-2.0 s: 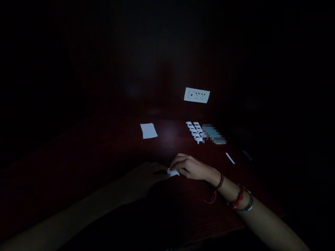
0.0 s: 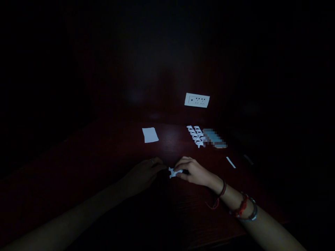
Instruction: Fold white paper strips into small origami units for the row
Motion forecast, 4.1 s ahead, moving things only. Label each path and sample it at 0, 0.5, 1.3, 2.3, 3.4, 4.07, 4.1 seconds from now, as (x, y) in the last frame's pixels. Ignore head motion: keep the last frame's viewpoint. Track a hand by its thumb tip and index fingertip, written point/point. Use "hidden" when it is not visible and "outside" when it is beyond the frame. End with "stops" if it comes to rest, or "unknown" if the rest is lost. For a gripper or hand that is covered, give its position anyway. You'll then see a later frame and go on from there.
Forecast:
small folded white origami unit: (175, 172) (174, 173) (173, 172) (178, 165) (202, 147) (209, 143) (209, 143)
left hand: (157, 173)/(169, 169) (159, 176)/(172, 172) (160, 180)/(174, 176) (151, 164)/(160, 164) (171, 159)/(178, 157) (208, 145)/(210, 141) (207, 145)/(210, 142)
right hand: (177, 176)/(173, 172) (178, 177)/(172, 171) (179, 176)/(175, 176) (173, 157)/(175, 156) (209, 152)/(206, 146) (218, 144)/(214, 141) (217, 144)/(214, 141)

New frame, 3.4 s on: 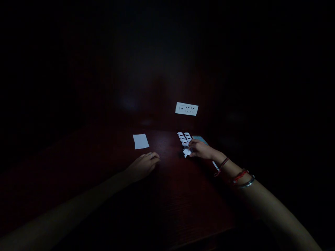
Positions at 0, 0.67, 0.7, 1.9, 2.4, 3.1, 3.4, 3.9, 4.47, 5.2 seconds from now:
small folded white origami unit: (187, 153) (193, 149) (194, 149) hidden (194, 151) stops
white rectangular paper strip: hidden hidden hidden hidden (135, 141) (138, 131) (157, 156) (160, 172) (153, 173) (153, 173)
left hand: (155, 163)/(162, 162) (191, 150)/(193, 147) (191, 150)/(193, 147) (138, 148)/(141, 144) (120, 149)/(123, 144) (119, 147)/(122, 140) (130, 151)/(132, 144) (132, 153)/(132, 146) (119, 148)/(117, 137) (122, 151)/(129, 146)
right hand: (190, 156)/(188, 151) (201, 150)/(198, 147) (201, 150)/(198, 147) (173, 147)/(171, 144) (134, 148)/(132, 146) (144, 134)/(143, 135) (167, 154)/(168, 152) (164, 162)/(162, 155) (133, 151)/(139, 142) (133, 144)/(135, 143)

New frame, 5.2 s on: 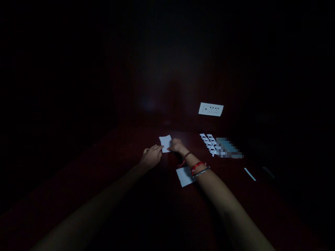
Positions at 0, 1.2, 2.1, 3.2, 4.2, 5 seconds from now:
white rectangular paper strip: (188, 175) (197, 173) (201, 171) (202, 170) (200, 187) (202, 185)
left hand: (160, 151)/(164, 146) (192, 166)/(194, 167) (185, 172)/(188, 171) (178, 175)/(186, 173) (197, 187)/(203, 187) (193, 188)/(202, 179)
right hand: (168, 145)/(168, 144) (208, 174)/(204, 170) (214, 175)/(207, 167) (214, 174)/(209, 166) (206, 176)/(204, 161) (205, 180)/(204, 169)

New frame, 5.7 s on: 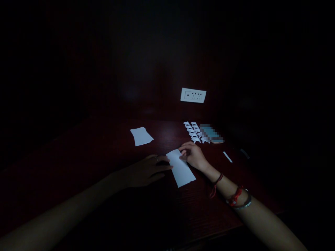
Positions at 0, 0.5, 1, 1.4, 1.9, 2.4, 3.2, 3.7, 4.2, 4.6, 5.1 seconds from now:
white rectangular paper strip: (181, 168) (182, 171) (182, 170) (182, 170) (181, 171) (180, 171) (182, 172) (181, 171) (181, 171) (182, 170) (183, 175)
left hand: (164, 174)/(174, 168) (162, 172)/(169, 161) (163, 172)/(171, 158) (163, 172)/(170, 158) (161, 170)/(171, 160) (161, 170)/(170, 160) (162, 171)/(171, 162) (161, 170)/(170, 162) (161, 169)/(170, 161) (164, 162)/(170, 156) (168, 159)/(169, 161)
right hand: (181, 157)/(178, 150) (181, 163)/(174, 164) (180, 164)/(174, 165) (180, 165)/(174, 166) (180, 166)/(173, 167) (179, 168)/(173, 168) (180, 161)/(170, 159) (189, 162)/(184, 165) (179, 161)/(176, 156) (178, 163)/(178, 161) (175, 160)/(175, 162)

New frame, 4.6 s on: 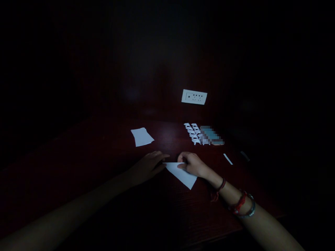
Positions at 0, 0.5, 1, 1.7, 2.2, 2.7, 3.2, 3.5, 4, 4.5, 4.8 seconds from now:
white rectangular paper strip: (183, 174) (184, 179) (173, 165) (181, 170) (174, 167) (172, 172) stops
left hand: (165, 165)/(171, 159) (169, 162)/(170, 165) (158, 155)/(158, 159) (154, 152)/(155, 154) (168, 177)/(177, 168) (163, 177)/(174, 170) (163, 176)/(174, 170) (163, 177)/(174, 170) (163, 175)/(175, 167) stops
right hand: (179, 166)/(178, 164) (176, 163)/(176, 165) (190, 155)/(189, 157) (182, 156)/(181, 158) (181, 161)/(177, 154) (183, 164)/(178, 164) (182, 167)/(177, 169) (182, 168)/(177, 170) (183, 169)/(177, 170) (181, 165)/(174, 165) (184, 166)/(179, 167)

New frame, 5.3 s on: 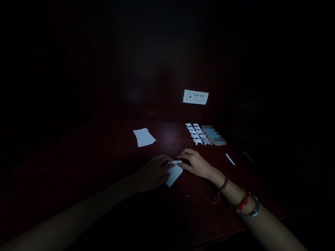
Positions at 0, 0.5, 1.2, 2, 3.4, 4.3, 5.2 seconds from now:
white rectangular paper strip: (174, 172) (169, 174) (164, 167) (177, 157) (179, 159) (176, 162) (176, 164)
left hand: (170, 175)/(179, 166) (171, 160)/(172, 163) (162, 153)/(162, 158) (170, 168)/(173, 163) (171, 181)/(180, 172) (170, 179)/(178, 169) (170, 180)/(177, 170)
right hand: (181, 164)/(177, 160) (177, 162)/(175, 162) (184, 156)/(182, 154) (185, 160)/(185, 151) (184, 157)/(181, 152) (181, 167)/(174, 164) (188, 164)/(182, 164)

